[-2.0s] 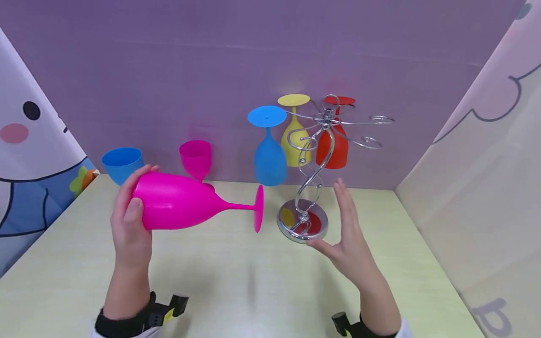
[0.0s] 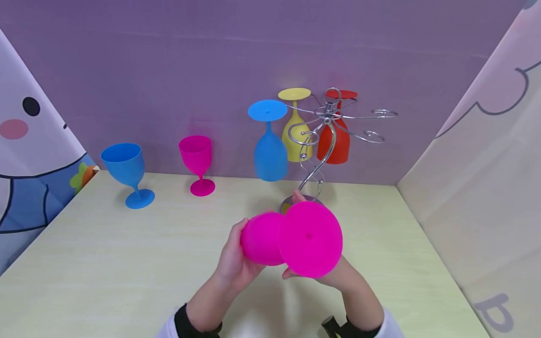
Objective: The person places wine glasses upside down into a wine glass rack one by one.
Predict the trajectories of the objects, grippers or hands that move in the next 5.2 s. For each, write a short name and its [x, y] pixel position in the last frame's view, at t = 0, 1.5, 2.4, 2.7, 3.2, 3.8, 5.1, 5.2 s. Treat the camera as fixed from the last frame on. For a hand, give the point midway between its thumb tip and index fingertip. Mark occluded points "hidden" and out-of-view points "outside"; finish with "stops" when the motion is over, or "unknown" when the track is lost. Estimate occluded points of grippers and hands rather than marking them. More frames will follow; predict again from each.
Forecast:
pink plastic wine glass: [279, 238] [280, 229] [279, 227] [279, 227] [279, 229] [279, 230] [295, 216] [299, 214]
left hand: [259, 213] [270, 220] [268, 221] [270, 221] [271, 221] [271, 221] [232, 197] [220, 192]

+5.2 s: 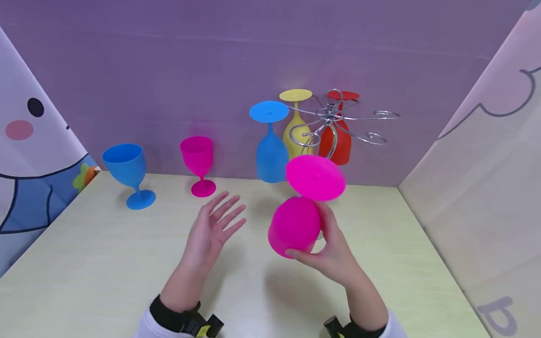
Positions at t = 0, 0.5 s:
pink plastic wine glass: [300, 216] [321, 185]
left hand: [221, 193] [153, 154]
right hand: [296, 220] [315, 193]

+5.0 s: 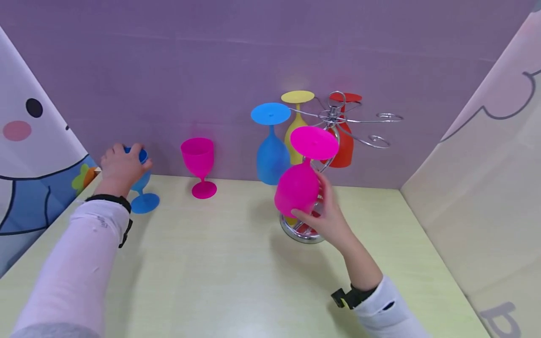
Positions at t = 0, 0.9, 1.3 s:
right hand: [299, 190] [329, 186] [336, 186]

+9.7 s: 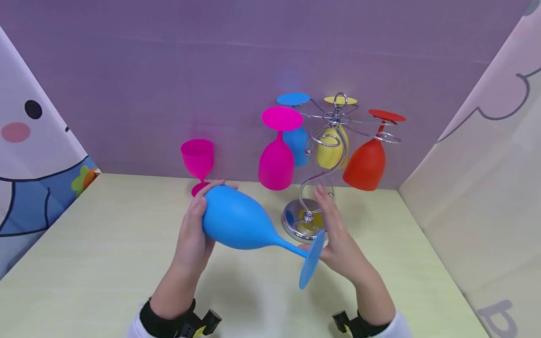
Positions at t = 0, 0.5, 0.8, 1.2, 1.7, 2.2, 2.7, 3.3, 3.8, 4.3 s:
blue plastic wine glass: [250, 223] [270, 238] [276, 244] [277, 240] [281, 239] [280, 239] [283, 241] [287, 241] [327, 211] [347, 172]
left hand: [216, 188] [243, 200] [256, 208] [262, 217] [271, 221] [273, 223] [274, 224] [276, 224] [256, 208] [205, 150]
right hand: [301, 218] [297, 225] [295, 230] [284, 240] [280, 236] [279, 236] unknown

